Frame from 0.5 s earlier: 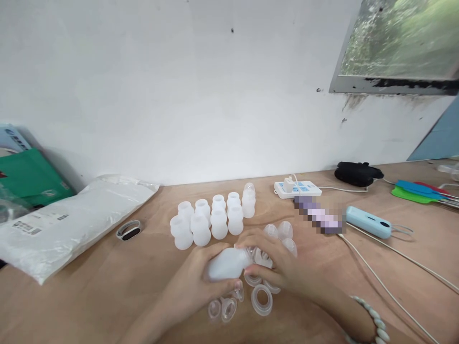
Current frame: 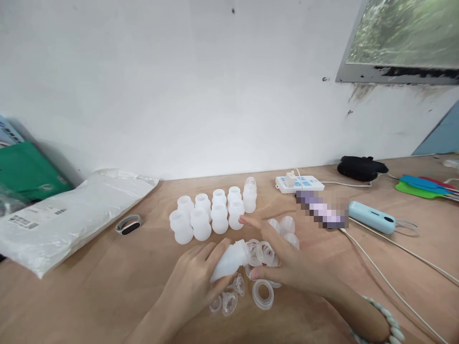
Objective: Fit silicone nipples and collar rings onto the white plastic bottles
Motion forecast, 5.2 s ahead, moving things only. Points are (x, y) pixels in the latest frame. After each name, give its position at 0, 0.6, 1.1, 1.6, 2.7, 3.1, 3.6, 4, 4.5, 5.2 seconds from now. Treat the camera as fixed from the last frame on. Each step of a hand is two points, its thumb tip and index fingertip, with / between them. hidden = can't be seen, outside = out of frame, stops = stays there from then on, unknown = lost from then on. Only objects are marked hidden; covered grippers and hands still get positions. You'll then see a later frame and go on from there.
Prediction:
white plastic bottle: (228, 262) (221, 253) (262, 201) (252, 212) stops
translucent collar ring: (244, 252) (254, 260) (279, 202) (261, 208) (227, 277) (232, 282) (263, 235) (261, 283) (264, 276) (263, 277)
clear silicone nipple: (255, 250) (267, 260) (287, 205) (268, 211) (242, 277) (245, 282) (221, 259) (217, 250) (215, 255) (212, 262)
left hand: (231, 270)/(232, 245) (234, 265)/(230, 232) (218, 249)/(208, 215) (217, 248)/(215, 225) (242, 270)/(238, 288) (246, 276)/(245, 296) (224, 252)/(218, 268) (213, 245)/(212, 259) (212, 247)/(213, 262) (214, 253)/(213, 265)
right hand: (246, 272)/(238, 227) (254, 272)/(245, 241) (272, 210)/(274, 204) (259, 217)/(259, 207) (237, 291)/(227, 270) (235, 304)/(230, 276) (263, 244)/(259, 226) (266, 296)/(255, 283) (266, 289)/(256, 274) (253, 188)/(252, 180)

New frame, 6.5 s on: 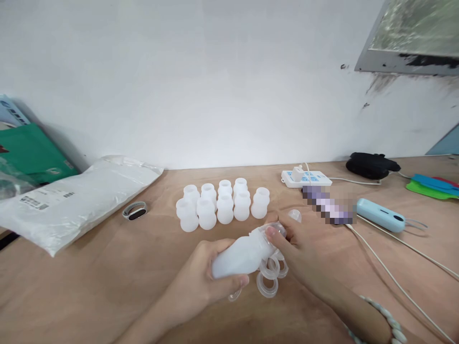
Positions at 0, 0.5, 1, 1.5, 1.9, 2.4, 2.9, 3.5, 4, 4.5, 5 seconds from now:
white plastic bottle: (238, 258) (229, 250) (234, 251) (231, 250) (231, 251) (231, 254) (230, 252) (222, 238) (228, 246) (260, 184) (258, 186)
clear dome cap: (275, 232) (309, 204) (294, 224) (297, 222) (298, 234) stops
translucent collar ring: (263, 241) (248, 224) (255, 235) (252, 233) (253, 234) (254, 242) (252, 240) (269, 230) (265, 245) (291, 182) (268, 182)
clear silicone nipple: (273, 235) (256, 214) (265, 226) (262, 223) (263, 227) (265, 238) (262, 236) (282, 229) (278, 245) (275, 203) (273, 183)
left hand: (250, 277)/(250, 269) (238, 251)/(239, 255) (245, 264)/(245, 242) (240, 262)/(240, 234) (238, 259)/(239, 233) (239, 264)/(241, 247) (233, 261)/(236, 239) (233, 253)/(235, 235) (242, 261)/(244, 237) (223, 239)/(210, 201) (210, 228)/(212, 210)
right hand: (262, 227)/(268, 242) (301, 203)/(305, 201) (281, 220)/(282, 216) (294, 218)/(297, 214) (283, 227)/(280, 224) (246, 239)/(247, 236) (252, 250)/(244, 229) (264, 243)/(261, 219) (251, 251)/(257, 248) (276, 190)/(282, 197) (265, 187)/(263, 188)

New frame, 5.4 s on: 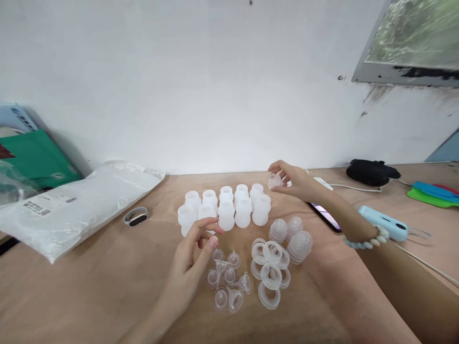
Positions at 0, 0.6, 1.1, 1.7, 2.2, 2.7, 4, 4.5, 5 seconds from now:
translucent collar ring: (275, 182) (243, 269) (245, 282) (291, 224) (276, 253) (275, 250) (275, 247) stops
clear silicone nipple: (283, 183) (254, 268) (258, 280) (241, 260) (235, 247) (234, 247) (233, 246) (221, 251) hidden
left hand: (214, 235)/(219, 225) (246, 258)/(249, 274) (255, 278)/(250, 293) (240, 257)/(233, 275) (235, 244)/(226, 260) (235, 245)/(227, 259) (231, 243)/(227, 255) (221, 241)/(218, 253) unknown
right hand: (271, 191)/(267, 178) (251, 284)/(249, 276) (241, 308)/(243, 270) (293, 228)/(282, 215) (277, 259)/(264, 251) (277, 256)/(265, 252) (273, 253)/(266, 250) (278, 231)/(274, 234) (279, 229)/(275, 233)

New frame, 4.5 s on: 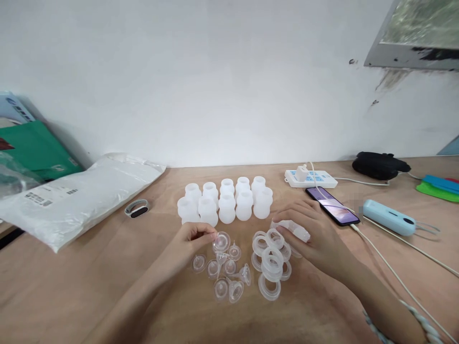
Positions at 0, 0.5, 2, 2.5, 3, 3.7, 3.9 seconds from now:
clear silicone nipple: (221, 243) hidden (208, 254) stops

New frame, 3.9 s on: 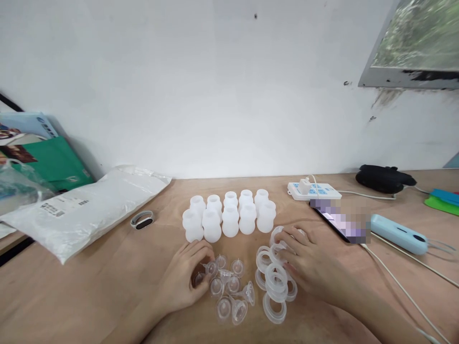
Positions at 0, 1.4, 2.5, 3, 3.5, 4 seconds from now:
translucent collar ring: (279, 253) (249, 280) (250, 294) (252, 309) (246, 301) (249, 299)
clear silicone nipple: (211, 269) (243, 278) (257, 292) (264, 303) (259, 295) (264, 293)
left hand: (205, 274)/(213, 267) (245, 287)/(249, 274) (258, 324)/(253, 283) (251, 336)/(244, 297) (246, 321)/(234, 272) (199, 230)/(187, 221)
right hand: (285, 257)/(276, 256) (253, 296)/(248, 277) (263, 291)/(260, 297) (278, 289)/(276, 300) (253, 328)/(245, 279) (251, 327)/(249, 280)

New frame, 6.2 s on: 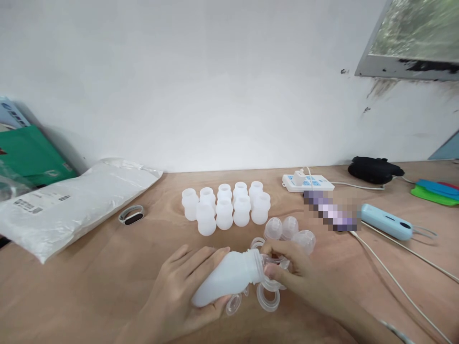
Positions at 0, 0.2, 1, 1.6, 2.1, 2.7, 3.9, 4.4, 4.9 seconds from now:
clear dome cap: (305, 241) (305, 241) (305, 241) (305, 241) (305, 241) (305, 241) (272, 283) (161, 198) (189, 199)
translucent collar ring: (256, 266) (257, 263) (258, 270) (264, 278) (262, 279) (251, 261) (261, 284) (166, 205) (190, 207)
clear silicone nipple: (269, 264) (269, 258) (271, 267) (276, 273) (275, 275) (263, 256) (271, 280) (162, 197) (189, 198)
white plastic bottle: (223, 278) (224, 276) (228, 284) (230, 290) (235, 292) (222, 280) (233, 302) (175, 221) (191, 221)
left hand: (223, 285)/(230, 253) (232, 288)/(234, 256) (230, 295)/(239, 261) (235, 302)/(238, 264) (229, 295)/(235, 267) (222, 284)/(224, 255) (230, 301)/(239, 271) (182, 219)/(174, 212) (197, 226)/(189, 219)
right hand: (258, 264)/(267, 273) (261, 269)/(262, 254) (265, 280)/(257, 243) (261, 299)/(253, 259) (256, 277)/(260, 276) (288, 221)/(301, 222) (269, 261)/(265, 274) (281, 240)/(272, 233) (272, 242)/(270, 249)

